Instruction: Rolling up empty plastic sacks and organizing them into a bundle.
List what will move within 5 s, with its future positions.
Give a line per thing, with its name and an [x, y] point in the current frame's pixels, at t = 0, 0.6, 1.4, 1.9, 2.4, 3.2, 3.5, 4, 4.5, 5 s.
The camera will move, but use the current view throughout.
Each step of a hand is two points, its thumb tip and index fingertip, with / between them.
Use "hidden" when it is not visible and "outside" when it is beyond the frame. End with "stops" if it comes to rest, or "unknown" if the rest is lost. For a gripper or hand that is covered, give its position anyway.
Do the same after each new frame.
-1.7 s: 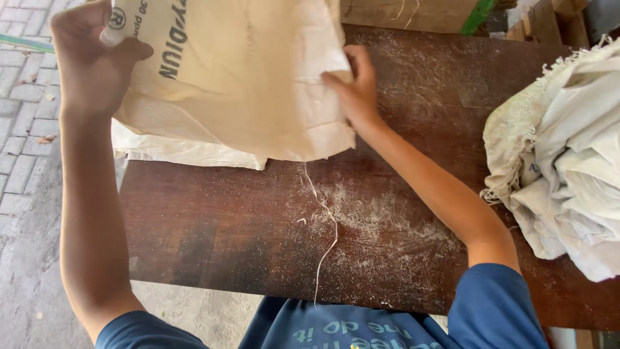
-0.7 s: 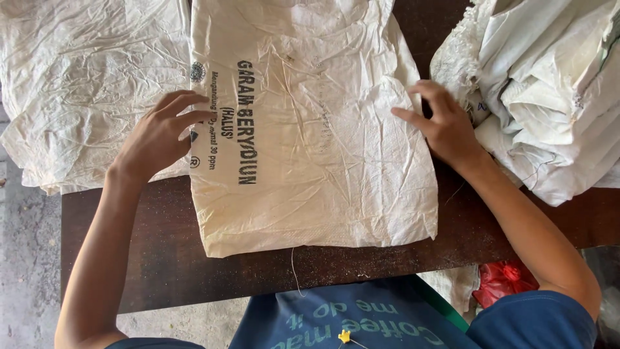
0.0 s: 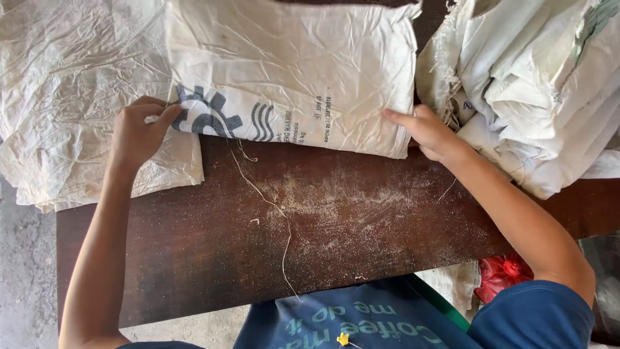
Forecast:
white salt sack with blue gear logo: [295, 80] [305, 109] [296, 105] [302, 112] [302, 115] [301, 95] [306, 92] [305, 91] [299, 92] [302, 87]
left hand: [177, 110]/[174, 113] [196, 92]/[169, 61] [311, 148]/[285, 102] [310, 143]/[294, 103] [308, 158]/[295, 130] [294, 207]/[320, 167] [288, 191]/[310, 160] [281, 182]/[306, 159] [287, 192]/[311, 156] [283, 183]/[308, 154]
right hand: [383, 110]/[403, 105] [377, 178]/[366, 179] [356, 111]/[371, 79] [353, 141]/[373, 120] [351, 212]/[319, 156] [343, 192]/[327, 162] [335, 202]/[327, 170] [347, 176]/[334, 160] [356, 161]/[331, 163] [351, 177]/[324, 167]

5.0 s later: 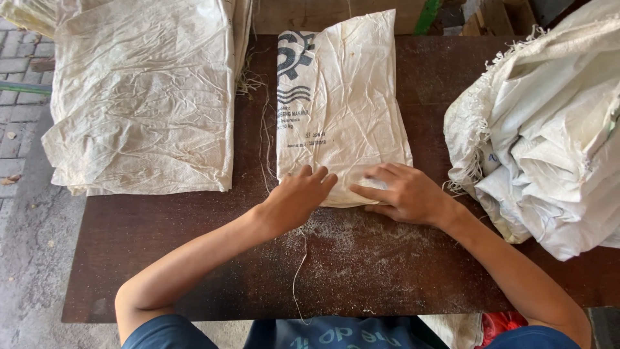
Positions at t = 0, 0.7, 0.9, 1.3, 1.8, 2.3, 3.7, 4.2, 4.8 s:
white salt sack with blue gear logo: [339, 111] [344, 116] [344, 110] [346, 113] [350, 116] [347, 112] [354, 114] [348, 109] [352, 109]
left hand: [306, 196]/[334, 173] [322, 198]/[320, 180] [294, 189]/[295, 153] [275, 185]/[295, 172] [276, 187]/[301, 170] [288, 183]/[311, 169] [325, 206]/[333, 173] [332, 185]/[322, 170] [336, 197]/[328, 158]
right hand: [371, 201]/[348, 187] [369, 188]/[355, 177] [372, 190]/[361, 177] [377, 185]/[365, 182] [367, 186]/[362, 175] [365, 183]/[363, 176] [351, 185]/[360, 186] [340, 199]/[344, 165] [346, 178]/[347, 163]

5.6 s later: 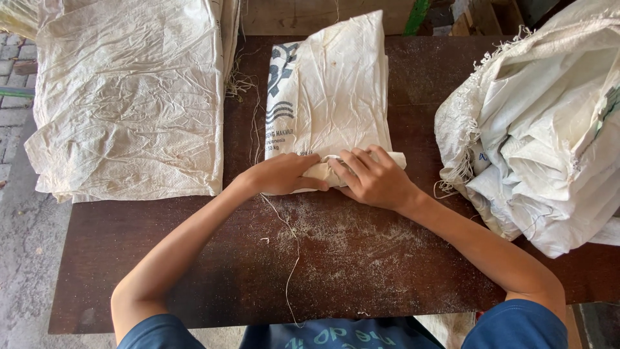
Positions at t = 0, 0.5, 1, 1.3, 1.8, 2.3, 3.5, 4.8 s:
white salt sack with blue gear logo: [329, 111] [327, 117] [337, 115] [334, 113] [339, 116] [330, 121] [332, 126] [327, 131]
left hand: [327, 185]/[318, 165] [330, 210]/[314, 166] [325, 186]/[306, 163] [325, 190]/[301, 172] [327, 190]/[315, 151] [327, 197]/[310, 163] [330, 201]/[321, 157] [312, 199]/[316, 152]
right hand: [332, 186]/[333, 160] [334, 192]/[334, 164] [330, 194]/[336, 157] [330, 192]/[337, 153] [333, 191]/[339, 155] [332, 198]/[339, 154] [334, 193]/[343, 168] [328, 179]/[336, 159]

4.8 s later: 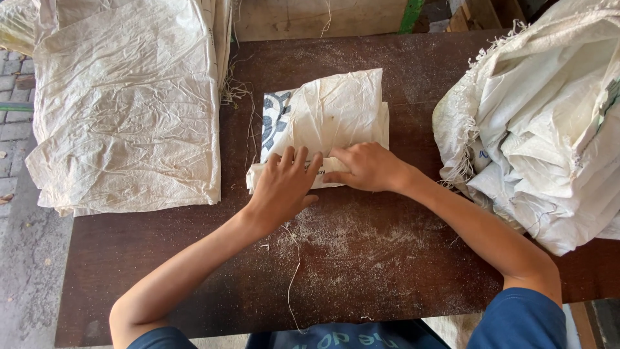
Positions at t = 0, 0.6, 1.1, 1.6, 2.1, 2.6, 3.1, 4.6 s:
white salt sack with blue gear logo: [323, 134] [331, 159] [328, 149] [327, 154] [325, 150] [323, 157] stops
left hand: [311, 202]/[312, 156] [325, 208]/[327, 159] [311, 191]/[315, 149] [322, 199]/[310, 160] [311, 194]/[315, 142] [311, 191]/[311, 150] [315, 191]/[320, 140] [316, 190]/[311, 134]
right hand: [325, 182]/[333, 161] [324, 213]/[329, 165] [329, 190]/[335, 163] [327, 198]/[336, 154] [328, 183]/[335, 151] [326, 192]/[327, 146] [328, 185]/[336, 144] [329, 187]/[332, 139]

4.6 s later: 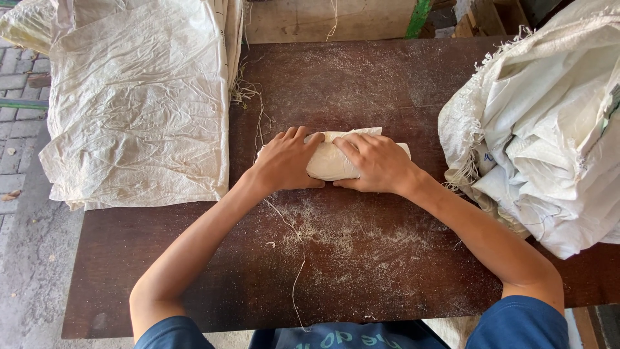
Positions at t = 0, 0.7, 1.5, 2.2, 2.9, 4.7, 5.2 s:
white salt sack with blue gear logo: [331, 158] [332, 159] [333, 156] [335, 160] [387, 163] [575, 87] [558, 85]
left hand: [321, 190]/[317, 134] [322, 189]/[316, 133] [321, 183]/[312, 138] [324, 187]/[314, 140] [364, 170]/[387, 134] [562, 51]/[550, 51] unknown
right hand: [334, 187]/[338, 139] [334, 186]/[336, 139] [339, 186]/[333, 130] [338, 189]/[338, 135] [412, 212]/[414, 151] [602, 99]/outside [527, 96]/[599, 50]

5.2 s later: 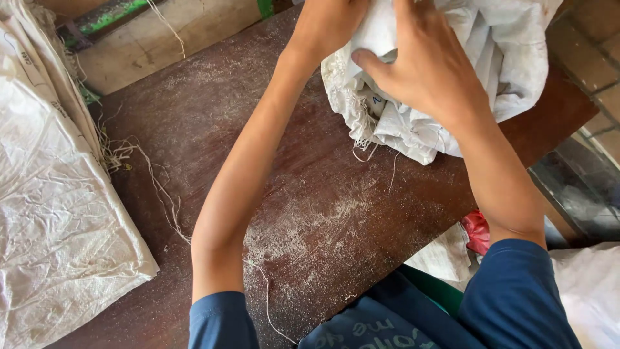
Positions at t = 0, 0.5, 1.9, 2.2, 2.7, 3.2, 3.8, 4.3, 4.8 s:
plain wrinkled white sack: [53, 213] [53, 213] [5, 249] [11, 249] [11, 245] [91, 236] [190, 198] [162, 158] [157, 154]
right hand: [363, 49]/outside [345, 31]/outside [137, 279]/[83, 291] [136, 253]/[111, 273] [124, 255]/[111, 273] [202, 283]/[202, 279] [301, 128]/[299, 138] [303, 107]/[278, 93] [264, 139]/[261, 100]

